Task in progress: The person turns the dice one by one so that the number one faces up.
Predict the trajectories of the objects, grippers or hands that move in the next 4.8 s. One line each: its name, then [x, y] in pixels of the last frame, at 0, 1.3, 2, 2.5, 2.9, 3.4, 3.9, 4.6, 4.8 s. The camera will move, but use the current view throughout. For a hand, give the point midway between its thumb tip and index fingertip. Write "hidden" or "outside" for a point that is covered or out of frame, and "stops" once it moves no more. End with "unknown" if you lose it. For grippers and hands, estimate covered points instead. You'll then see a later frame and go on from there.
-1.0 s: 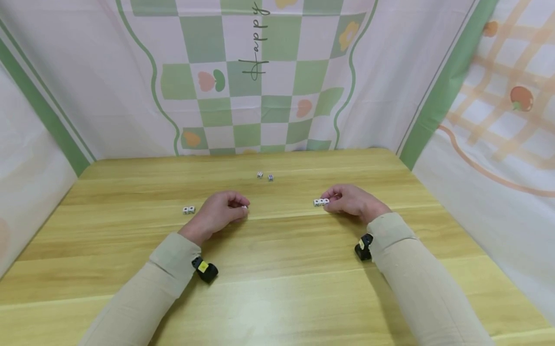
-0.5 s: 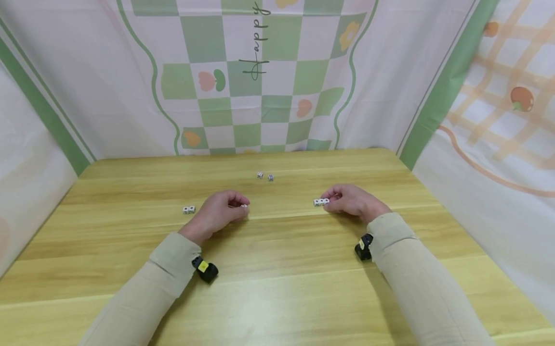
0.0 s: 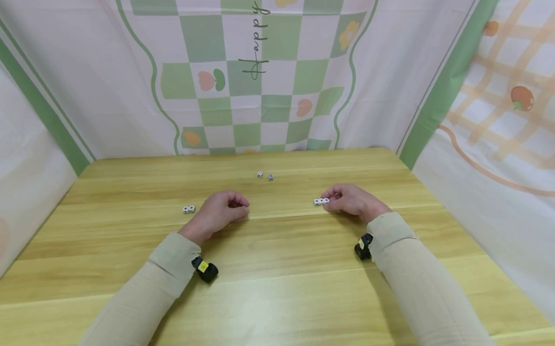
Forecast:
small white die: hidden [245, 205] [245, 206] [242, 205] [235, 202] [226, 199] [202, 194] [170, 199] [166, 200]
left hand: [259, 209] [260, 208] [260, 208] [257, 207] [251, 203] [241, 200] [216, 195] [187, 199] [183, 200]

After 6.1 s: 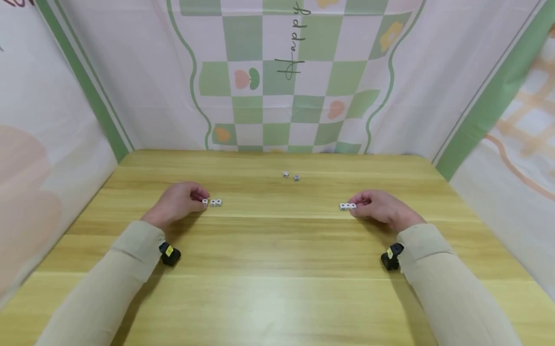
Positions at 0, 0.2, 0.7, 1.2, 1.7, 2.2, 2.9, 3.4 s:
right hand: [361, 210] [361, 210] [361, 209] [361, 211] [362, 210] [362, 210] [367, 201] [345, 189]

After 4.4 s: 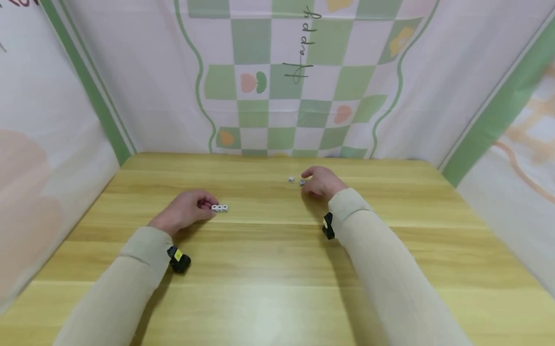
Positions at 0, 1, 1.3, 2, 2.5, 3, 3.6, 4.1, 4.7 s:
small white die: [302, 183] [299, 187] [297, 189] hidden hidden hidden hidden [297, 203] [296, 203]
right hand: [315, 184] [312, 190] [309, 192] [308, 198] [309, 202] [309, 205] [307, 206] stops

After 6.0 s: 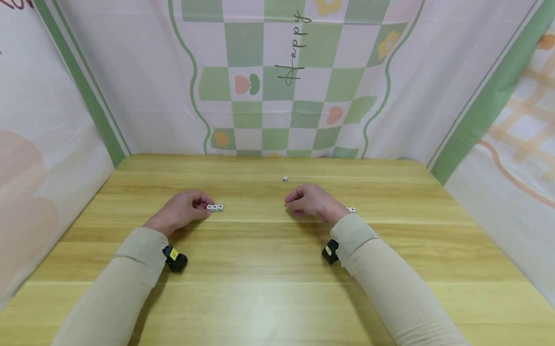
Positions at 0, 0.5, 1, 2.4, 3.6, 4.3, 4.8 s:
small white die: hidden hidden [290, 202] [289, 202] [287, 207] [285, 211] [281, 211]
right hand: [298, 205] [298, 205] [299, 206] [297, 204] [295, 209] [293, 214] [290, 215]

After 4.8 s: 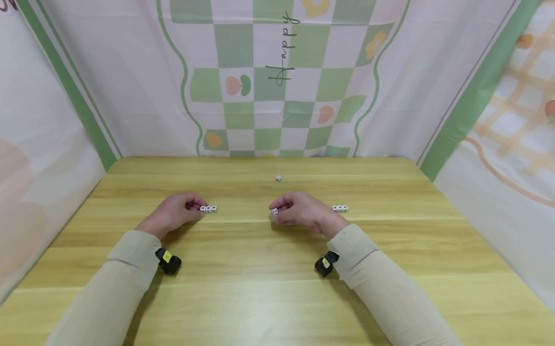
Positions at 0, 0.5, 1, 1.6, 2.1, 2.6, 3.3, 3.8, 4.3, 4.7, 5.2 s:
small white die: [274, 210] [273, 211] [274, 212] [274, 211] [274, 212] [279, 209] [298, 211] [325, 200] [350, 194] [358, 199] [356, 205]
right hand: [283, 214] [283, 214] [283, 215] [283, 213] [284, 213] [287, 210] [307, 214] [334, 201] [358, 196] [366, 201] [363, 207]

